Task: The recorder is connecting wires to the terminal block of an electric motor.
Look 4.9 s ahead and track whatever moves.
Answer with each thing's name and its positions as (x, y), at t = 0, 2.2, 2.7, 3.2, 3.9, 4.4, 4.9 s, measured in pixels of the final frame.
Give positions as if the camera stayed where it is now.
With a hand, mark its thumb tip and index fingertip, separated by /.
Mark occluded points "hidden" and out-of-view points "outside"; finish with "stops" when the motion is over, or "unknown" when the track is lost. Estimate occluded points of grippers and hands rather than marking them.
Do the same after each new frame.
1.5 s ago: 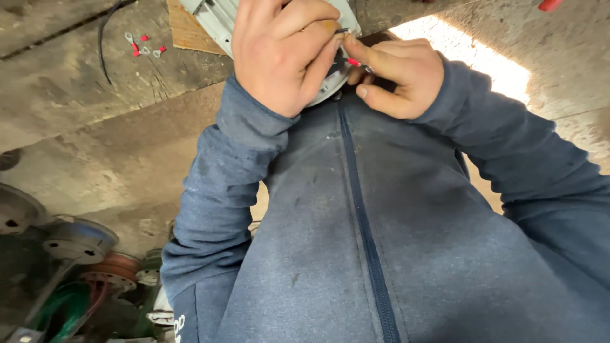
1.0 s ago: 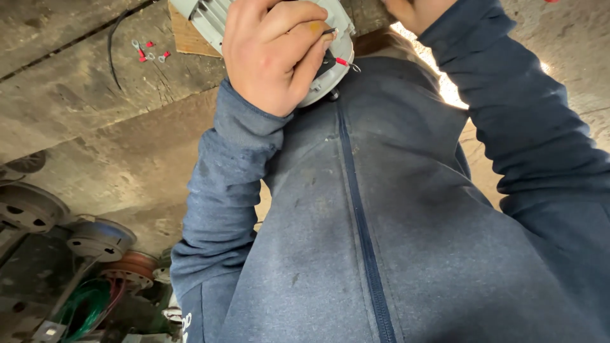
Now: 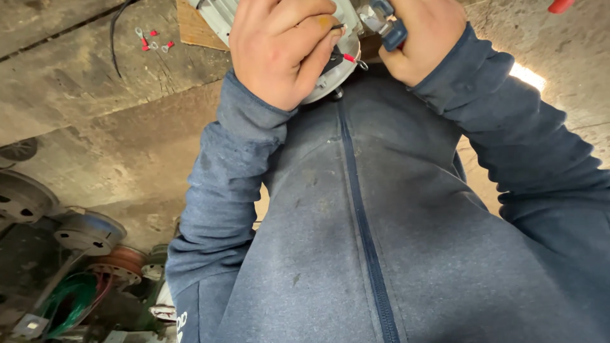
red and blue handled cutting pliers: (383, 21) hidden hidden (400, 7) (377, 53) (372, 49) (372, 47)
left hand: (328, 34)/(328, 23) (327, 35)/(326, 25) (326, 36)/(322, 26) (319, 40)/(317, 31) (331, 35)/(336, 17) (328, 35)/(329, 21) (325, 35)/(325, 21)

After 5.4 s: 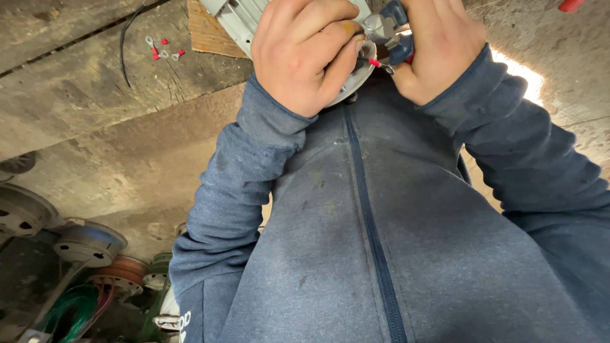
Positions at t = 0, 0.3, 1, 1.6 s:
right hand: (407, 52)/(400, 1) (398, 52)/(390, 10) (397, 61)/(397, 26) (395, 48)/(391, 12)

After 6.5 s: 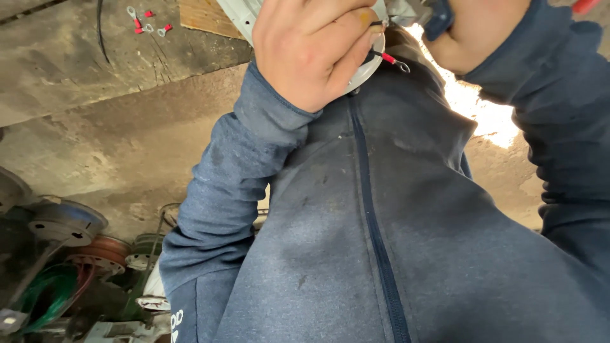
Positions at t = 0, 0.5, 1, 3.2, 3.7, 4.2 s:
red and blue handled cutting pliers: hidden (412, 20) (424, 10) (406, 2) hidden hidden
black motor wire with stripped end: (376, 23) (375, 20) (378, 19) hidden (370, 16) (368, 9)
left hand: (363, 34)/(364, 21) (366, 31)/(368, 11) (370, 29)/(368, 13) (370, 25)/(371, 9) (362, 23)/(358, 15) (366, 20)/(355, 22)

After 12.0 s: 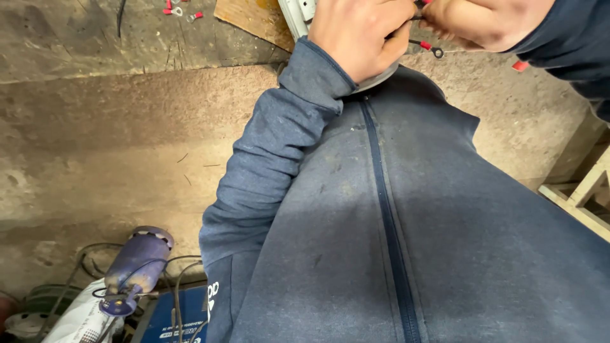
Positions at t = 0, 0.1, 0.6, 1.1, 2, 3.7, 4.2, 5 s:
black motor wire with stripped end: (417, 17) (417, 18) (423, 20) (436, 9) (435, 20) (408, 17) outside outside
red insulated ring terminal: (425, 2) (425, 2) (482, 23) (482, 23) (482, 23) (482, 23) (477, 21) (471, 20)
left hand: (406, 25)/(406, 16) (405, 25)/(401, 18) (409, 26)/(409, 19) (416, 16)/(419, 10) (419, 29)/(422, 20) (386, 29)/(400, 13) (403, 40)/(412, 15) (551, 271)/(584, 240)
right hand: (439, 23)/(429, 12) (437, 24)/(427, 12) outside/(509, 31) (455, 17)/outside outside/(475, 17) (480, 44)/(483, 37) unknown

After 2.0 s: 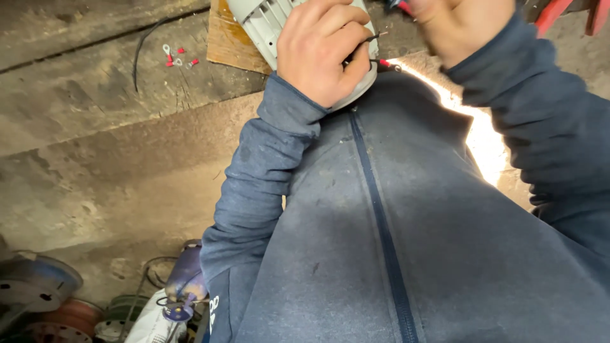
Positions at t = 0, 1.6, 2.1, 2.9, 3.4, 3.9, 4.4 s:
red and blue handled cutting pliers: (400, 6) outside stops
black motor wire with stripped end: (373, 37) (354, 35) (356, 16) stops
red insulated ring terminal: (451, 11) (451, 11) (453, 6) (455, 1) outside (415, 80) (372, 80)
left hand: (364, 45)/(363, 37) (340, 48)/(347, 31) (356, 56)/(358, 32) (439, 296)/(489, 258) (416, 256)/(461, 173) (393, 115)/(391, 76) (367, 96)/(361, 89)
right hand: outside/(425, 16) (464, 27)/(465, 19) unknown

